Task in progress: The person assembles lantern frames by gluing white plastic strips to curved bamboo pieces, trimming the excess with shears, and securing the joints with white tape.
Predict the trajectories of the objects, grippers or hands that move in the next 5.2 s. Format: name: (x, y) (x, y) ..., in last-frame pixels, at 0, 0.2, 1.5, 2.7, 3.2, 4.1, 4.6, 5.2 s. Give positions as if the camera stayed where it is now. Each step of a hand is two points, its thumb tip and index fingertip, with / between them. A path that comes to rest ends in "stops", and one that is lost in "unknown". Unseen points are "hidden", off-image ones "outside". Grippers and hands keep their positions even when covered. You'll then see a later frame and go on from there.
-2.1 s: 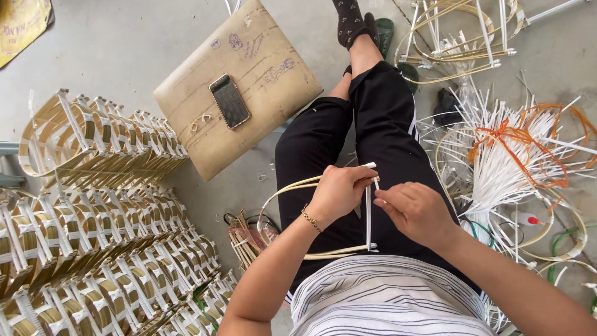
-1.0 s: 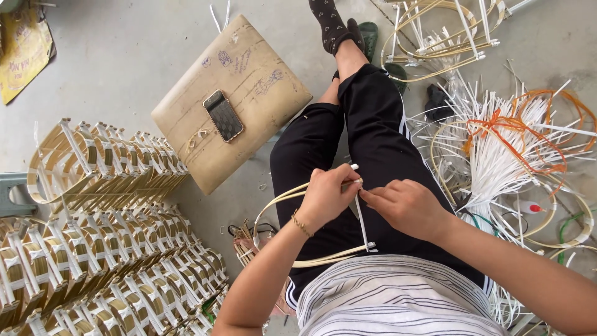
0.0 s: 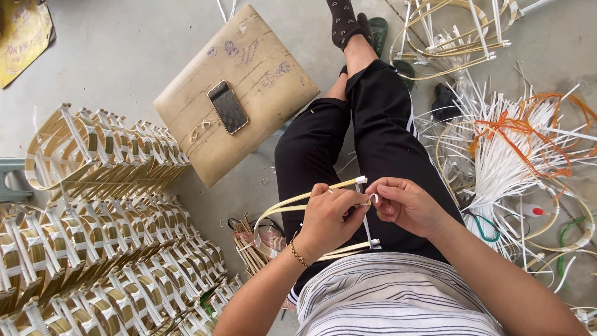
U-shaped bamboo frame with white crossbar: (317, 219) (317, 219) (314, 221) (317, 222) (318, 221) (321, 221) (329, 225) (347, 231)
left hand: (368, 206)/(364, 205) (367, 206)/(363, 204) (364, 201)/(361, 199) (357, 202)/(367, 187) (352, 193)/(364, 182) (358, 203)/(372, 193) (367, 202)/(362, 196) (380, 202)/(380, 196)
right hand: (382, 186)/(372, 193) (382, 195)/(373, 195) (372, 197)/(371, 188) (378, 200)/(365, 193) (365, 197)/(357, 194) (370, 198)/(366, 203) (361, 206)/(352, 191) (388, 196)/(388, 195)

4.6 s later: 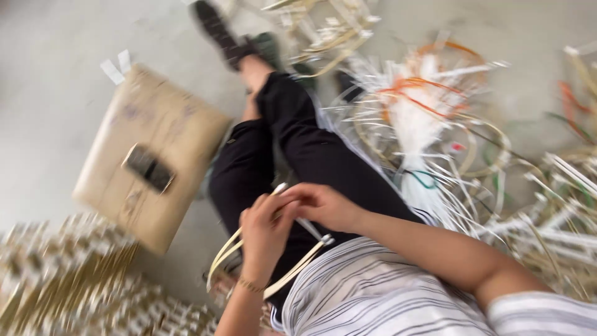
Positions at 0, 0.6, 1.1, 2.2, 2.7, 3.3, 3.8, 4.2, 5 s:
U-shaped bamboo frame with white crossbar: (271, 243) (288, 241) (254, 244) (257, 271) (267, 279) (275, 270) (266, 270) (268, 259) (224, 248)
green-handled shears: (413, 175) (413, 175) (413, 175) (420, 168) (357, 173) (316, 233) (304, 238) (307, 241) (405, 195)
left hand: (296, 206)/(290, 202) (309, 201)/(307, 195) (218, 194)/(216, 172) (228, 208)/(232, 195) (258, 201)/(262, 194) (253, 201)/(249, 195) (255, 201)/(249, 199) (256, 198)/(252, 197) (247, 185)/(254, 180)
right hand: (293, 212)/(282, 201) (322, 190)/(323, 188) (422, 186)/(417, 175) (425, 175)/(431, 149) (368, 177)/(373, 141) (339, 215)/(319, 215) (319, 192)/(310, 235) (322, 200)/(319, 232) (415, 193)/(423, 189)

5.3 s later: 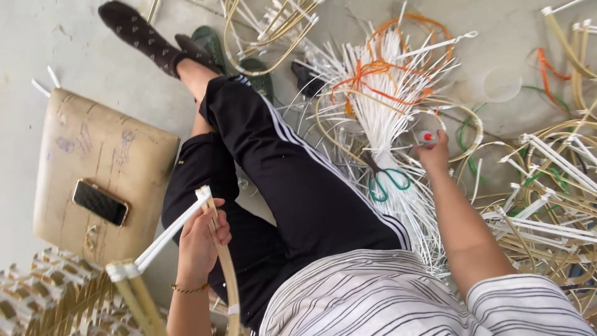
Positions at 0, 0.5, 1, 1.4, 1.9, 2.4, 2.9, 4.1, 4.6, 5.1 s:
U-shaped bamboo frame with white crossbar: (182, 275) (236, 281) (252, 315) (253, 325) (252, 322) (252, 325) (216, 299) (280, 207) (262, 202) (229, 210)
glue bottle with red nozzle: (427, 139) (397, 126) (267, 202) (223, 239) (212, 259) (219, 252) (312, 174) (423, 132) stops
left hand: (208, 209)/(220, 199) (243, 214)/(255, 205) (240, 254)/(252, 250) (232, 267)/(242, 276) (227, 274)/(238, 274) (226, 275)/(237, 280) (201, 244)/(212, 226) (215, 192)/(215, 179) (208, 233)/(191, 212) (192, 247)/(193, 228)
right hand: (415, 146)/(438, 132) (403, 128)/(408, 115) (298, 181)/(292, 171) (255, 220)/(256, 198) (243, 243)/(238, 213) (238, 242)/(234, 213) (330, 185)/(313, 157) (433, 151)/(442, 143) (306, 188)/(296, 176) (278, 200)/(265, 173)

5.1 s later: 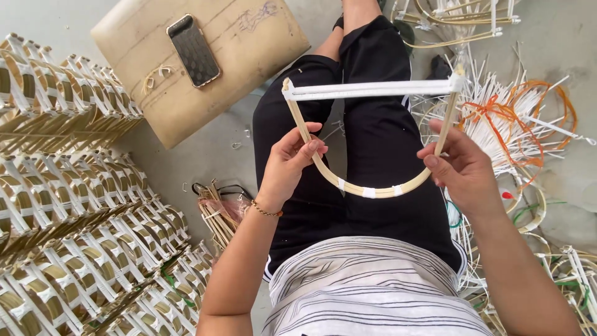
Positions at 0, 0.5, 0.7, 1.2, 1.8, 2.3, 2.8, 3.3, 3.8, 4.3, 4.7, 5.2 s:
U-shaped bamboo frame with white crossbar: (371, 135) (370, 52) (370, 13) outside stops
U-shaped bamboo frame with white crossbar: hidden hidden hidden hidden hidden hidden outside (436, 217) (393, 215) (362, 148) (385, 157) (379, 155)
left hand: (314, 142)/(320, 127) (301, 153)/(305, 142) (295, 147)/(305, 142) (305, 133)/(312, 139) (316, 133)/(311, 109) (315, 133)/(310, 113) (319, 139)/(313, 120) (381, 170)/(376, 149) (333, 156)/(343, 146) (307, 126)/(305, 107) (325, 159)/(307, 136) (336, 161)/(333, 177)
right hand: (427, 158)/(428, 129) (488, 56)/(495, 42) (461, 129)/(463, 121) (531, 208)/(534, 202) outside (506, 298)/(524, 294) outside (572, 215)/(527, 232) (453, 247)/(448, 233) (428, 207)/(420, 194) (437, 155)/(423, 151) (451, 196)/(444, 192)

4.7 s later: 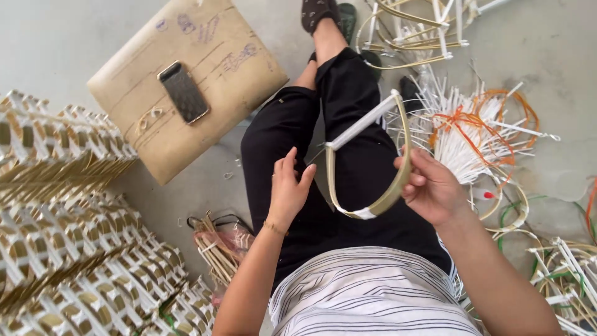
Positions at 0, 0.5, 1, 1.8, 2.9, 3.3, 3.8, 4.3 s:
U-shaped bamboo frame with white crossbar: (369, 161) (363, 159) (358, 161) (358, 164) (335, 150) (349, 151) (337, 152) (375, 165)
left hand: (313, 169)/(294, 149) (322, 169)/(322, 184) (322, 159)/(319, 176) (324, 172)/(328, 182) (294, 166)/(301, 174) (312, 164)/(318, 170) (298, 168)/(306, 172) (367, 191)/(371, 175)
right hand: (416, 154)/(403, 151) (438, 192)/(432, 189) (447, 212)/(452, 213) (585, 164)/(582, 162) (471, 221)/(473, 221) (450, 246)/(455, 243) (471, 250)/(471, 248) (466, 196)/(461, 188)

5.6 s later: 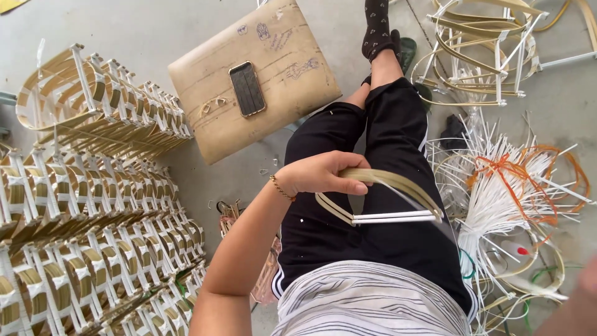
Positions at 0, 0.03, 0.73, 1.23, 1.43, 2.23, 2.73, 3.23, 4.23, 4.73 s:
U-shaped bamboo frame with white crossbar: (381, 196) (381, 196) (388, 203) (392, 203) (397, 208) (389, 197) (383, 205) (370, 190) (384, 201) (388, 201)
long white plastic strip: (424, 210) (425, 222) (413, 266) (434, 231) (418, 147) (358, 141) (335, 139) (328, 137) (359, 144) (389, 136)
left hand: (366, 185)/(366, 184) (368, 191)/(373, 181) (381, 204)/(381, 184) (380, 202)/(387, 186) (381, 211)/(389, 196) (356, 199)/(361, 184) (350, 208)/(351, 195) (357, 186)/(359, 178) (366, 213)/(364, 188) (357, 203)/(363, 188)
right hand: (554, 227)/(559, 225) (554, 227)/(559, 225) (384, 210)/(388, 212) (396, 218)/(407, 215) (402, 172)/(403, 174) (396, 149)/(387, 160) (382, 203)/(388, 218) (378, 200)/(375, 197) (367, 158)/(371, 174) (422, 122)/(423, 133)

